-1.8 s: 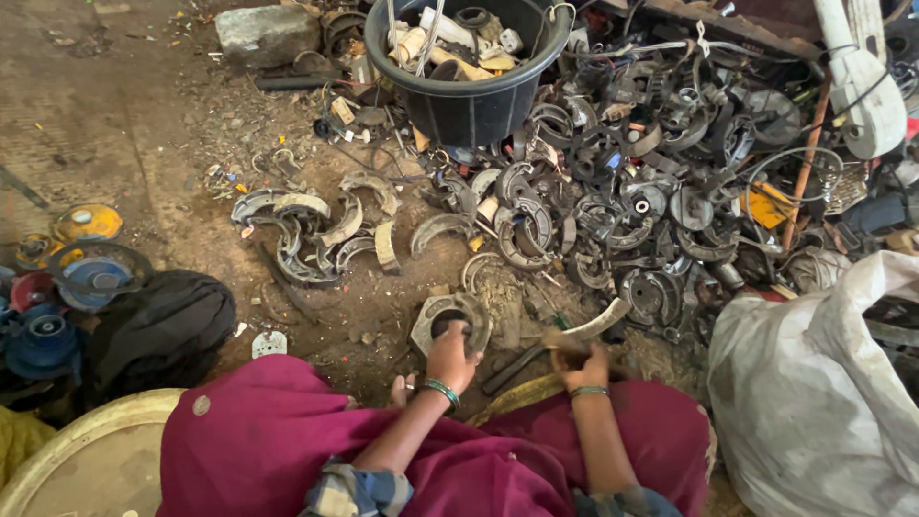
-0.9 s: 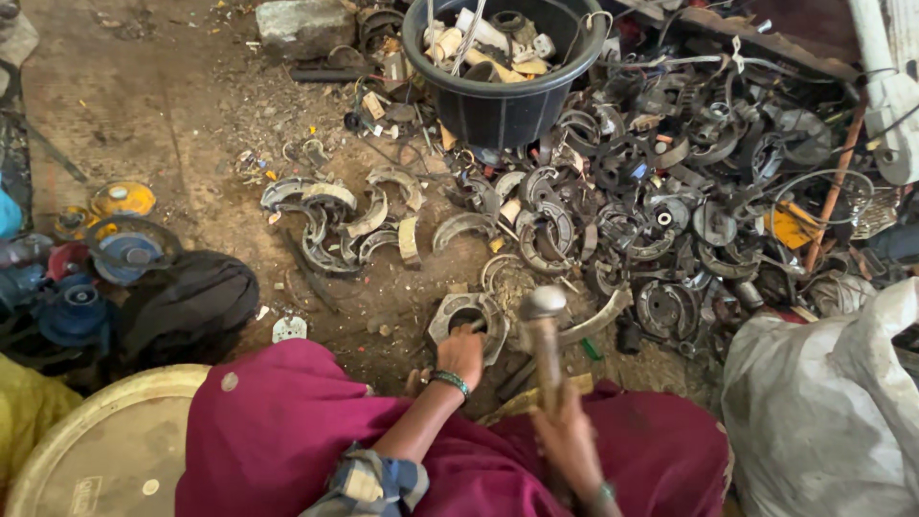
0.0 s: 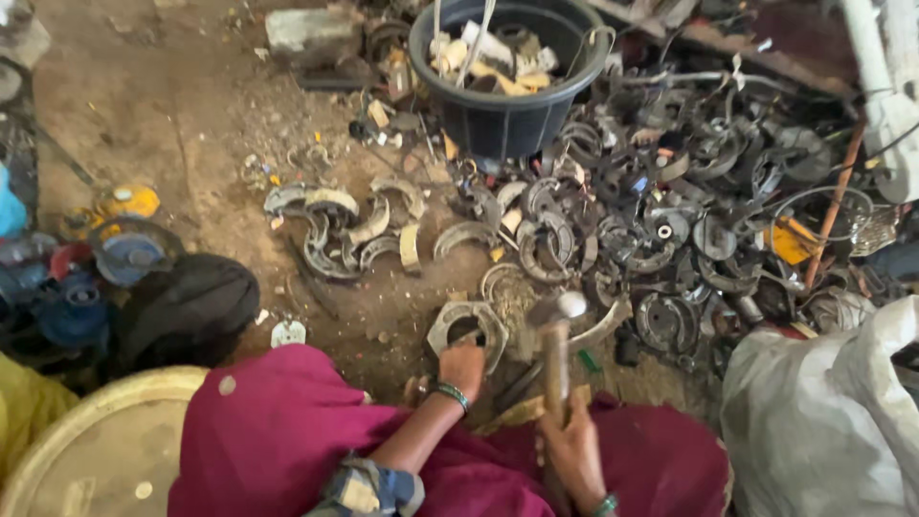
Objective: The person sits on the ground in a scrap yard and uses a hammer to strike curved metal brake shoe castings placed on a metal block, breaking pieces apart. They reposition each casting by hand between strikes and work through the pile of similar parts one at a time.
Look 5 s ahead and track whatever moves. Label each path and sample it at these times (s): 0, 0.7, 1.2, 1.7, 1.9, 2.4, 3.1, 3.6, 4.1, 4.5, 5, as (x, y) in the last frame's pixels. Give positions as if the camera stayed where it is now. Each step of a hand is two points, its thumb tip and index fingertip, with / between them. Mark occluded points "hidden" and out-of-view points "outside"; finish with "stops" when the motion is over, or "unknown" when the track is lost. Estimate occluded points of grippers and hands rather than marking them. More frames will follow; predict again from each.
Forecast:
wooden-handled hammer: (556, 371) (542, 388) (537, 397) (536, 397) (536, 397) (536, 396) (536, 394) (531, 397) (582, 366) (583, 368) (562, 382)
curved metal brake shoe: (490, 327) (494, 324) (528, 291) (529, 297) (520, 285) (500, 266) (490, 277) (487, 335) stops
left hand: (476, 358)/(477, 362) (488, 342)/(481, 329) (478, 298)/(493, 313) (479, 300)/(497, 313) (486, 315)/(501, 304) (490, 308)/(492, 268) (495, 324)/(496, 306) (478, 360)/(477, 345) (472, 363)/(473, 363) stops
right hand: (538, 409)/(551, 398) (533, 427)/(539, 415) (531, 422)/(533, 415) (532, 422)/(532, 409) (532, 422)/(531, 410) (532, 421)/(531, 414) (530, 412)/(530, 412) (516, 393)/(519, 399) (554, 377)/(565, 366) (563, 381)/(572, 372) (547, 386)/(555, 388)

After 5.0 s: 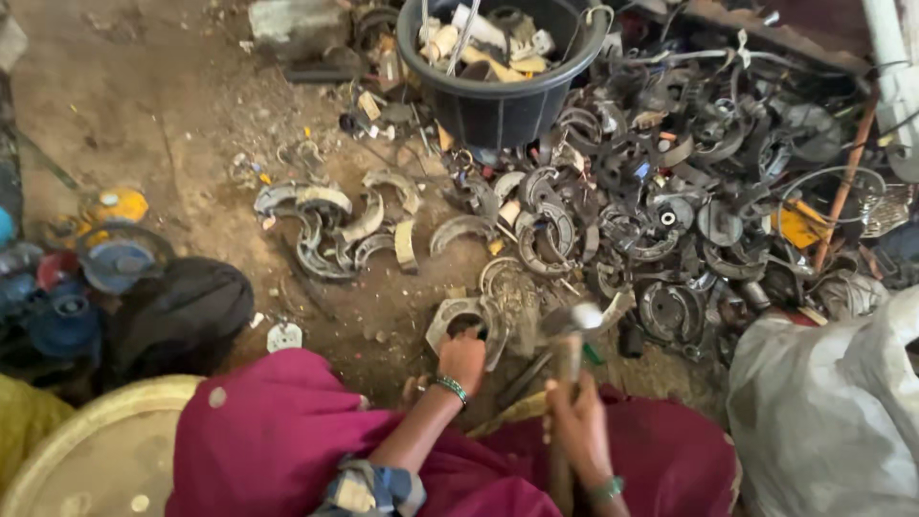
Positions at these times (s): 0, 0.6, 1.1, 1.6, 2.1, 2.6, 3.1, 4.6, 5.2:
wooden-handled hammer: (566, 376) (567, 375) (540, 373) (541, 371) (631, 365) (639, 372) (556, 367) (620, 363) (633, 377)
left hand: (476, 350)/(476, 351) (484, 353)/(480, 351) (484, 351)/(481, 351) (491, 357)/(483, 354) (496, 367)/(487, 358) (484, 353)/(483, 350) (483, 350)/(484, 344) (486, 357)/(485, 341) (489, 358)/(483, 341)
right hand: (551, 381)/(559, 382) (550, 385)/(559, 385) (528, 382)/(539, 376) (538, 377)/(555, 369) (580, 380)/(592, 373) (604, 384)/(620, 380) (544, 388)/(561, 375) (585, 383)/(609, 362) (591, 394)/(613, 383)

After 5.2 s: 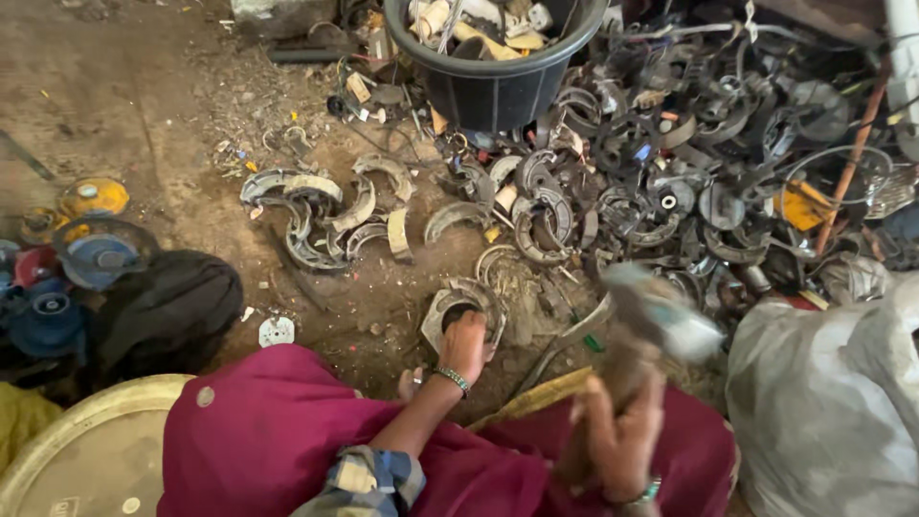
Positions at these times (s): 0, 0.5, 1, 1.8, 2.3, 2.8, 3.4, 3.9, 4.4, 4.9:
wooden-handled hammer: (632, 366) (565, 367) (527, 364) (560, 366) (526, 379) (531, 375) stops
curved metal brake shoe: (484, 297) (486, 296) (483, 294) (486, 298) (473, 298) (467, 269) (504, 339) (504, 346) (491, 334) (483, 304)
left hand: (486, 346)/(481, 328) (488, 342)/(482, 326) (489, 339)/(479, 322) (489, 337)/(483, 325) (475, 319)/(475, 309) (471, 265)/(460, 268) (492, 310)/(475, 302) (503, 334)/(489, 311) (485, 299)/(479, 297) (489, 312)/(473, 290)
right hand: (589, 384)/(611, 373) (548, 385)/(563, 376) (515, 381)/(541, 364) (547, 390)/(561, 375) (519, 392)/(528, 374) (525, 376)/(524, 375) stops

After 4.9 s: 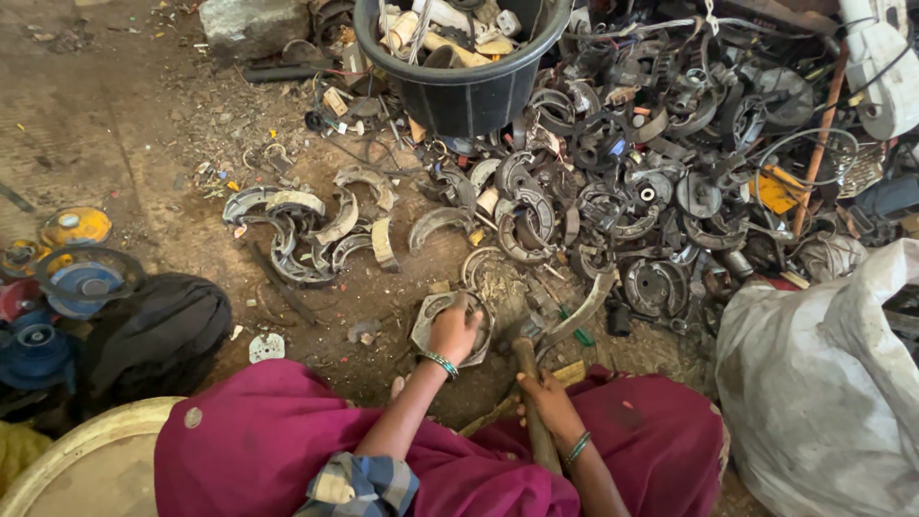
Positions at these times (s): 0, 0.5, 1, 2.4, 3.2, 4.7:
wooden-handled hammer: (528, 373) (532, 367) (532, 352) (530, 348) (547, 349) (582, 351)
left hand: (480, 313)/(463, 292) (475, 341)/(471, 335) (467, 345)/(467, 348) (472, 333)/(471, 333) (475, 345)/(472, 343) (475, 345)/(473, 338)
right hand: (518, 374)/(520, 375) (520, 374)/(523, 366) (520, 373)/(537, 352) (514, 359)/(535, 333) (537, 366)/(555, 347) (561, 374)/(577, 356)

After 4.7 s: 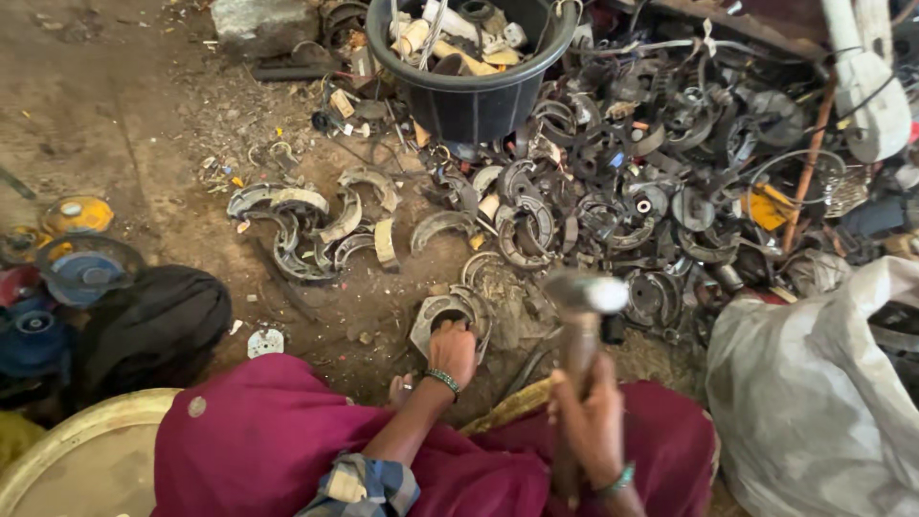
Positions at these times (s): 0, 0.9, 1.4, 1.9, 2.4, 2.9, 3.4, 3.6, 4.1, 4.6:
wooden-handled hammer: (579, 356) (546, 349) (596, 361) (606, 343) (616, 347) stops
curved metal brake shoe: (475, 307) (473, 304) (470, 303) (472, 303) (455, 284) (431, 293) (433, 294) (445, 298) (449, 302) (455, 303)
long curved machete: (534, 355) (534, 355) (534, 355) (534, 355) (534, 355) (581, 377) (588, 398) (596, 392) (474, 361) (478, 361)
left hand: (471, 349)/(469, 343) (471, 344)/(464, 334) (461, 337)/(463, 322) (471, 344)/(468, 307) (449, 296)/(453, 274) (448, 279)/(432, 284) (441, 299)/(421, 283) (437, 314)/(426, 289) (439, 319)/(433, 302) (438, 311)/(435, 307)
right hand: (558, 378)/(574, 361) (528, 375)/(553, 345) (592, 342)/(582, 352) (616, 315)/(616, 314) (517, 340)/(535, 346) (512, 340)/(523, 362) (555, 327)/(546, 332) (557, 340)/(548, 339) (489, 370)/(501, 348) (505, 360)/(519, 348)

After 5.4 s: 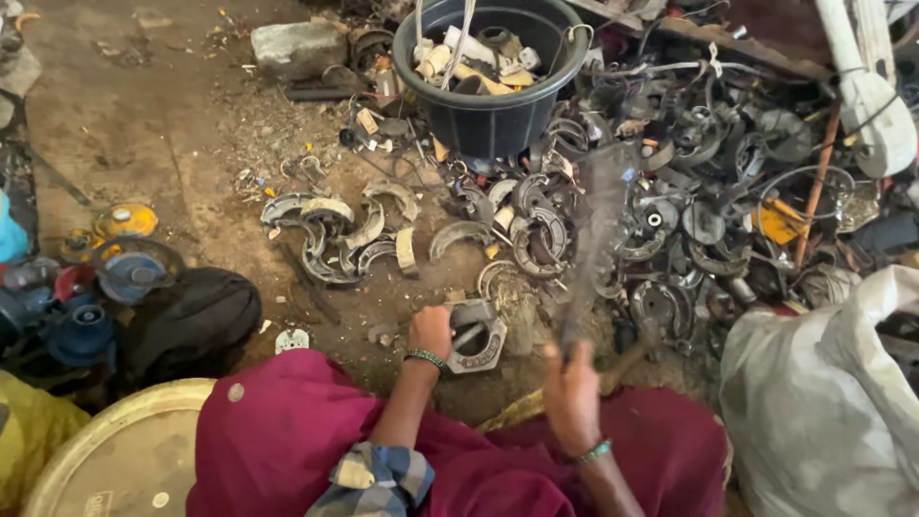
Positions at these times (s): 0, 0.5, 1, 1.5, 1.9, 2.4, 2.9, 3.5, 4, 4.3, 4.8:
long curved machete: (592, 251) (562, 263) (530, 271) (528, 298) (505, 316) (563, 283) (707, 331) (542, 290) (623, 287) (577, 249) (542, 260)
right hand: (553, 366)/(569, 350) (544, 360)/(561, 350) (527, 362)/(551, 347) (528, 362)/(548, 350) (519, 367)/(540, 347) (539, 356)/(552, 349) (554, 351)/(569, 347) (541, 364)/(544, 340) (543, 364)/(556, 341) (546, 345)/(561, 343) (535, 358)/(557, 348)

